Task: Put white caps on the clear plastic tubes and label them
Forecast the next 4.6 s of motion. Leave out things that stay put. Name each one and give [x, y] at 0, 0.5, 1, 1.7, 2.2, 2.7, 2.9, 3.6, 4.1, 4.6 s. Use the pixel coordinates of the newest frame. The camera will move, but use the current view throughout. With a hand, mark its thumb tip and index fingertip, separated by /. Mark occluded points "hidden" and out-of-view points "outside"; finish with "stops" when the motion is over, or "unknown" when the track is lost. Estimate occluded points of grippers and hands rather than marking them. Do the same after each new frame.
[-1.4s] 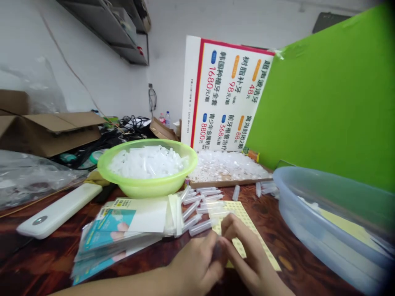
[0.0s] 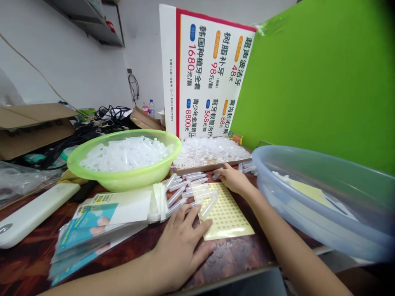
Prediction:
clear capped plastic tube: [217, 176] [228, 177] [241, 179] stops
clear capped plastic tube: [209, 206] [202, 218] [192, 229] [204, 229] [201, 222] [202, 220] [202, 218] [203, 221] [206, 226] [209, 229]
left hand: [210, 246]/[212, 223] [200, 232]/[209, 231] [195, 232]/[198, 223] [214, 235]/[218, 230] [212, 229]/[213, 220] [212, 229]/[215, 215] [210, 227]/[213, 214] [212, 230]/[215, 218] [216, 236]/[220, 228] [218, 238]/[220, 233]
right hand: [221, 175]/[213, 173] [229, 178]/[224, 169] [221, 234]/[218, 236] [220, 231]/[217, 234] [221, 231]/[220, 238] [221, 232]/[219, 234] [224, 234]/[223, 235] [225, 221]/[228, 231] [206, 213]/[212, 226] [208, 216]/[214, 225]

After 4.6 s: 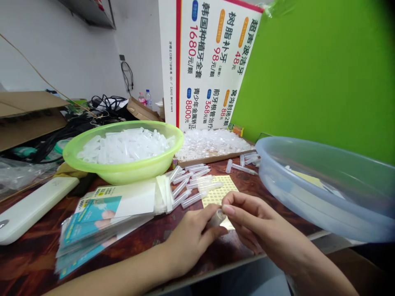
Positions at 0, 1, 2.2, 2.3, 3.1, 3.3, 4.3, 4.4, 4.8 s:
right hand: [221, 206]/[225, 214] [231, 198]/[230, 209] [225, 203]/[228, 209] [226, 200]/[229, 206] [227, 210]/[233, 221] [226, 209]/[232, 221] [230, 207]/[222, 204] [228, 219]/[216, 209] [231, 217]/[222, 226]

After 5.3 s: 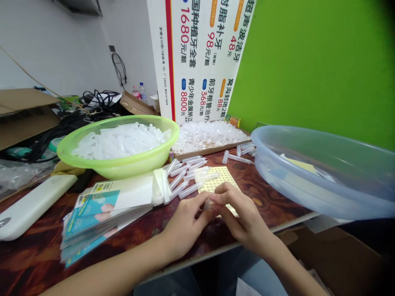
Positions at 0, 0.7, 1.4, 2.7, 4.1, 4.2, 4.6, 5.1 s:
clear capped plastic tube: [208, 205] [217, 209] [219, 221] [220, 214] hidden hidden [233, 156] [233, 158]
clear capped plastic tube: [191, 190] [191, 190] [191, 190] [191, 190] [200, 189] [200, 196] [206, 200] [202, 202]
clear capped plastic tube: [225, 157] [225, 157] [225, 157] [225, 157] [227, 156] [223, 155] [218, 153] [218, 153]
left hand: [221, 208]/[221, 210] [221, 213]/[225, 215] [220, 216]/[227, 219] [222, 213]/[224, 216] [201, 208]/[202, 198] [205, 217]/[205, 201] [213, 215]/[212, 205] [203, 206]/[207, 201]
right hand: [219, 204]/[215, 210] [217, 213]/[211, 213] [215, 214]/[212, 216] [214, 210]/[207, 207] [233, 161]/[229, 160] [231, 164]/[229, 165] [233, 163]/[229, 161] [235, 163]/[234, 157]

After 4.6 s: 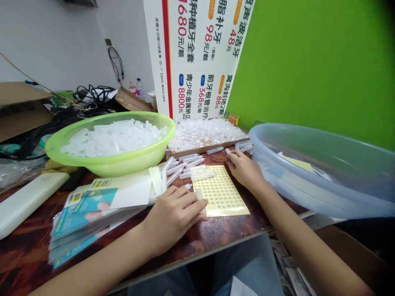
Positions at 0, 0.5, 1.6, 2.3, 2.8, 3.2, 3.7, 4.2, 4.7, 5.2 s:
clear capped plastic tube: [200, 199] [195, 202] [201, 197] [205, 200] [206, 204] [208, 206] [207, 204] [211, 210] stops
left hand: [207, 215]/[207, 204] [197, 206]/[201, 200] [205, 206]/[208, 191] [203, 206]/[210, 196] [202, 209]/[212, 202] [207, 211]/[217, 202] [207, 211]/[217, 199] [210, 215]/[219, 205] [206, 218]/[218, 208] [207, 215]/[215, 208]
right hand: [230, 162]/[226, 159] [232, 161]/[231, 155] [222, 208]/[221, 210] [224, 207]/[220, 210] [222, 208]/[224, 217] [233, 204]/[232, 214] [217, 201]/[216, 210] [220, 213]/[219, 218] [221, 216]/[220, 203] [219, 208]/[216, 208]

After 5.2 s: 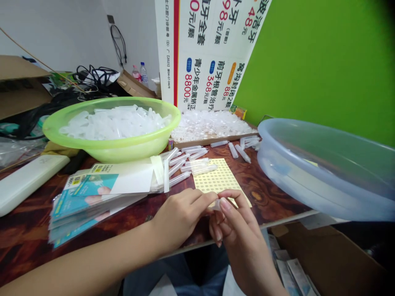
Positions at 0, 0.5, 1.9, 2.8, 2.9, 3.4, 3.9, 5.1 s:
clear capped plastic tube: [215, 205] [207, 200] [185, 203] [201, 213] [213, 189] [226, 168] [234, 154] [234, 154]
clear capped plastic tube: hidden hidden [205, 169] [205, 169] [205, 169] [205, 169] hidden [209, 202]
left hand: [210, 207]/[217, 201] [219, 219]/[207, 210] [199, 195]/[192, 211] [220, 252]/[220, 200] [216, 224]/[211, 177] [200, 199]/[190, 182] [204, 211]/[204, 209] [216, 212]/[216, 212]
right hand: [224, 200]/[220, 200] [229, 202]/[223, 204] [215, 209]/[213, 206] [203, 215]/[197, 207] [216, 195]/[211, 193] [228, 170]/[227, 155] [208, 168]/[205, 170] [232, 203]/[226, 204]

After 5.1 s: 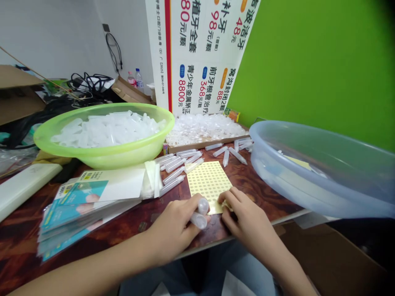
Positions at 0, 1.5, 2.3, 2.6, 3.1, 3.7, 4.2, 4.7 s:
clear capped plastic tube: [202, 206] [210, 209] [210, 211] [214, 210] [220, 172] [220, 154] stops
clear capped plastic tube: [199, 220] [199, 217] [201, 218] [200, 216] [193, 205] stops
left hand: [209, 216]/[210, 216] [212, 216]/[212, 223] [209, 217]/[216, 220] [211, 217]/[211, 224] [209, 210]/[204, 182] [212, 211]/[210, 205] [213, 211]/[209, 211] [212, 212]/[210, 212]
right hand: [226, 206]/[221, 207] [221, 209]/[222, 222] [227, 218]/[213, 213] [221, 218]/[216, 221] [230, 174]/[227, 168] [230, 203]/[228, 206] stops

